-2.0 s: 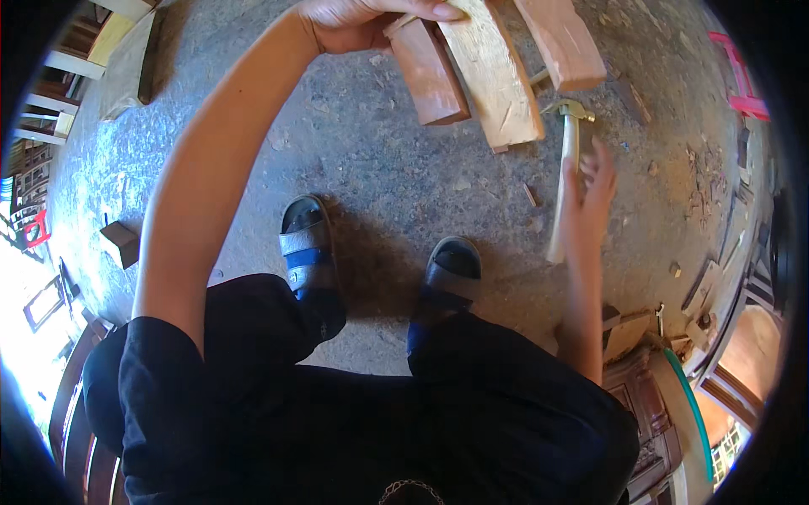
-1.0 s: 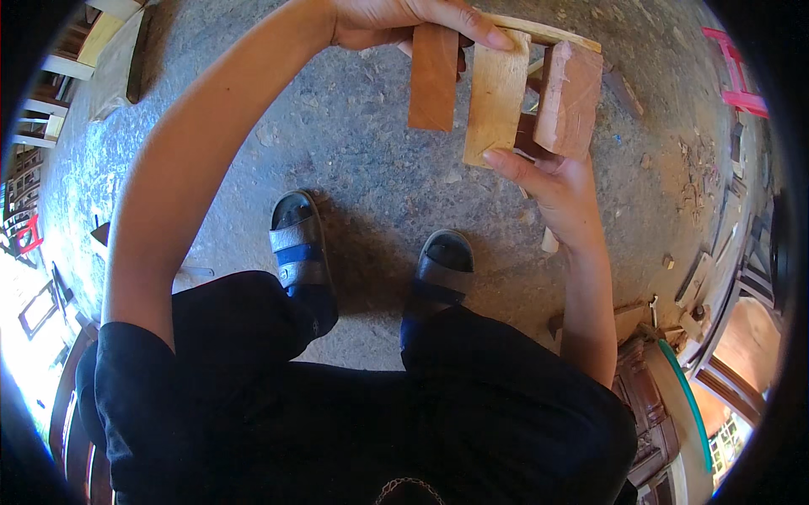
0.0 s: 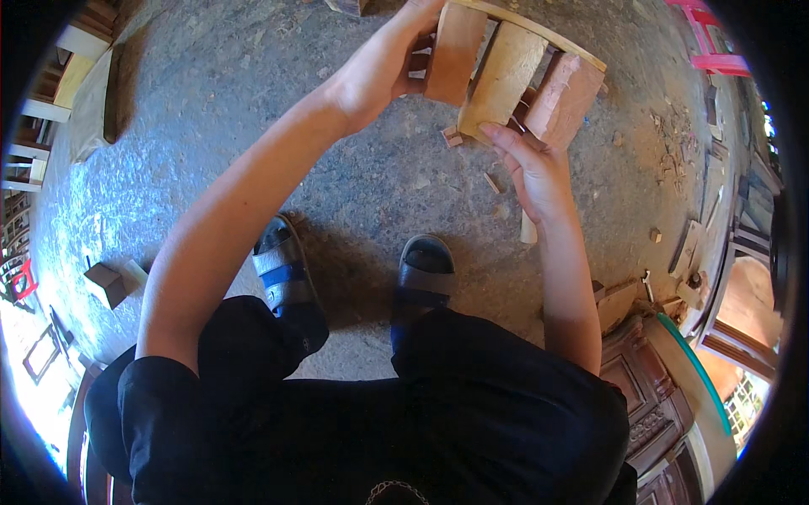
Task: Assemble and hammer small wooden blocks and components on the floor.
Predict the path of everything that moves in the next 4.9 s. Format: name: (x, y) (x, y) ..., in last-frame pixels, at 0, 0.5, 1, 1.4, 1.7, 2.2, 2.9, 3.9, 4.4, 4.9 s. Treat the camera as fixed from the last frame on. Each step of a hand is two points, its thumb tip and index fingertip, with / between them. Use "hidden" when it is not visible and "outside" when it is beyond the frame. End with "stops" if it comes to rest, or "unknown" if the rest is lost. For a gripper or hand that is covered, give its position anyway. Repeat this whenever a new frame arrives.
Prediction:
wooden assembly of three blocks on a curved slat: (508, 73) (489, 79) (481, 77) (471, 80) (340, 86) (311, 79) (403, 54) hidden outside outside
left hand: outside/(479, 37) outside/(467, 39) outside/(454, 51) outside/(448, 25) (324, 4)/(409, 28) outside/(388, 17) outside/(377, 19) unknown
right hand: (494, 130)/(505, 92) (470, 130)/(496, 85) (461, 132)/(484, 101) (448, 148)/(487, 97) (401, 207)/(439, 109) (424, 176)/(436, 120) (478, 59)/(478, 29) unknown

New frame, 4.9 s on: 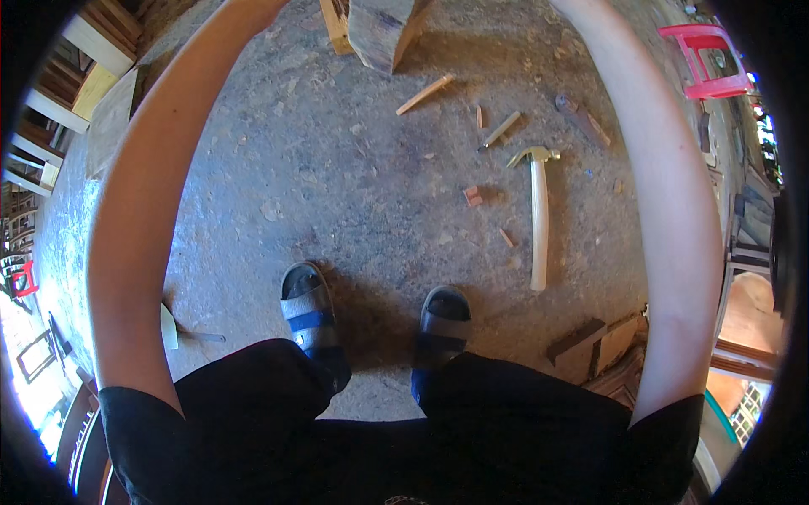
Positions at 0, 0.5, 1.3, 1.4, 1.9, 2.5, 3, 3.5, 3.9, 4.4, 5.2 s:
wooden assembly of three blocks on a curved slat: (431, 5) (447, 80) (455, 103) (457, 101) (465, 111) (459, 114) (467, 114) (473, 102) (486, 107) (498, 111) (488, 101)
small reddish wooden block: (475, 199) (475, 199) (487, 169) (489, 162) (506, 113) (484, 115) (500, 118) (513, 115) (518, 107) (520, 104) (524, 90)
small reddish wooden block: (471, 192) (471, 192) (482, 158) (483, 152) (495, 108) (480, 108) (490, 106) (500, 92) (508, 83) (510, 76) (512, 67)
left hand: outside (443, 44)/(430, 7) (453, 125)/(431, 86) (458, 121)/(434, 85) (473, 133)/(451, 95) (469, 134)/(458, 90) (476, 133)/(463, 90) (484, 123)/(472, 91) (487, 127)/(470, 93) (495, 127)/(482, 87) (486, 115)/(470, 81)
right hand: outside (481, 55)/(474, 25) (526, 133)/(522, 117) (553, 102)/(547, 78) (520, 117)/(499, 84) (505, 123)/(487, 86) (512, 120)/(500, 81) (531, 124)/(511, 65) (540, 110)/(525, 72) (527, 92)/(524, 88) (533, 95)/(520, 60)

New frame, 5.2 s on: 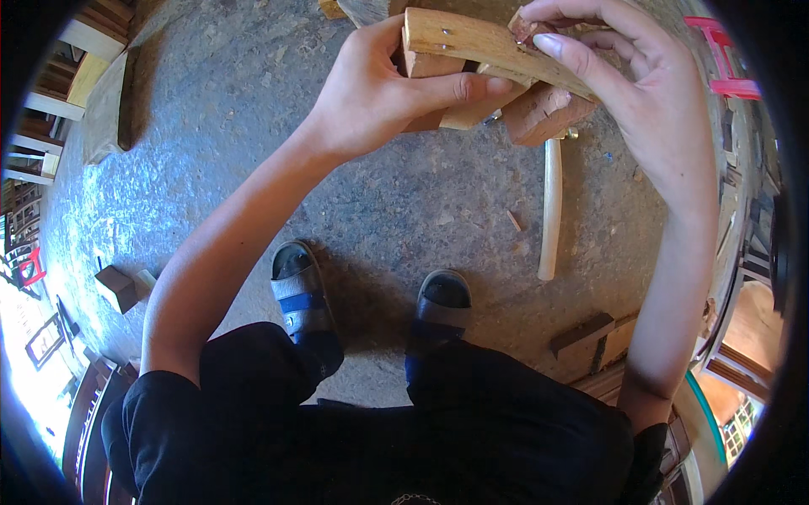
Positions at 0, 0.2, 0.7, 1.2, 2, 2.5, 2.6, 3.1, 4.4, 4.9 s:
wooden assembly of three blocks on a curved slat: (493, 66) (483, 69) (484, 43) (477, 39) (472, 51) (448, 90) (447, 96) (479, 117) stops
claw hammer with wooden handle: (552, 194) (552, 194) (552, 194) (552, 194) (552, 194) (552, 194) (552, 194) (552, 194) (571, 190) (530, 177)
small reddish wooden block: (528, 34) (517, 39) (525, 13) (520, 13) (499, 31) (464, 81) (462, 89) (465, 94) (477, 103) (470, 96)
small reddish wooden block: (520, 21) (509, 27) outside hidden hidden (385, 68) (385, 68) hidden hidden hidden
left hand: (488, 82)/(472, 44) (482, 95)/(460, 44) (487, 62)/(468, 22) (483, 56)/(466, 14) (478, 80)/(455, 40) (455, 112)/(443, 70) (452, 117)/(442, 74) (458, 104)/(445, 58) (467, 117)/(459, 95) (467, 110)/(459, 87)
right hand: (548, 58)/(530, 14) (550, 50)/(528, 14) (545, 28)/outside (545, 20)/outside (521, 39)/(506, 12) (476, 90)/(467, 67) (477, 99)/(465, 76) (486, 106)/(469, 83) (580, 157)/(567, 153) (533, 160)/(536, 152)

